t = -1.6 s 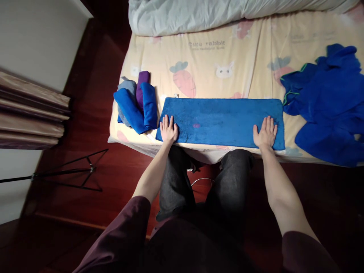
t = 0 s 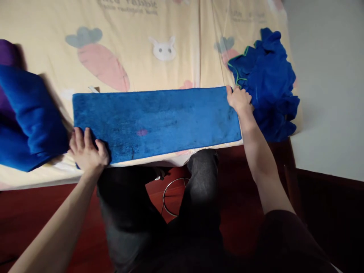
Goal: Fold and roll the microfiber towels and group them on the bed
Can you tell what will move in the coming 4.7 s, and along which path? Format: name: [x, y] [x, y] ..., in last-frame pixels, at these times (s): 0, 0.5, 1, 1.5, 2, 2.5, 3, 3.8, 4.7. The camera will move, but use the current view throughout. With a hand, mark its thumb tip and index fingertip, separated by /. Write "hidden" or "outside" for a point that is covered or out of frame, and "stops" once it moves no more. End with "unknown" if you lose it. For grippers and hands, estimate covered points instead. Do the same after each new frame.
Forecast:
stained blue microfiber towel: [162, 124] [160, 121] [160, 121] [160, 121] [160, 121] [160, 121] [160, 121] [174, 122] [162, 125]
left hand: [101, 141]/[87, 127] [102, 141]/[86, 127] [102, 142]/[86, 127] [99, 139]/[85, 128] [181, 117]/[179, 104] [145, 105]/[141, 91] [120, 100]/[119, 87] [72, 91]/[71, 88] [102, 138]/[94, 124]
right hand: [227, 82]/[231, 84] [149, 124]/[143, 107] [202, 101]/[205, 88] [217, 95]/[222, 85] stops

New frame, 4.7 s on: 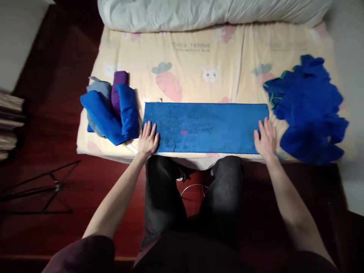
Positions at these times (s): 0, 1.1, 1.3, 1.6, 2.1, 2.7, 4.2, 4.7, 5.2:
left hand: [158, 133]/[155, 123] [169, 192]/[166, 178] [166, 191]/[163, 178] [165, 192]/[161, 178] [165, 192]/[161, 178] [165, 192]/[161, 179] [188, 148]/[190, 143] [207, 111]/[209, 97] [211, 108]/[209, 102]
right hand: [255, 133]/[259, 122] [199, 180]/[196, 175] [199, 173]/[197, 167] [198, 172]/[200, 161] [197, 171]/[203, 157] [201, 162]/[205, 150] [196, 158]/[203, 147] stops

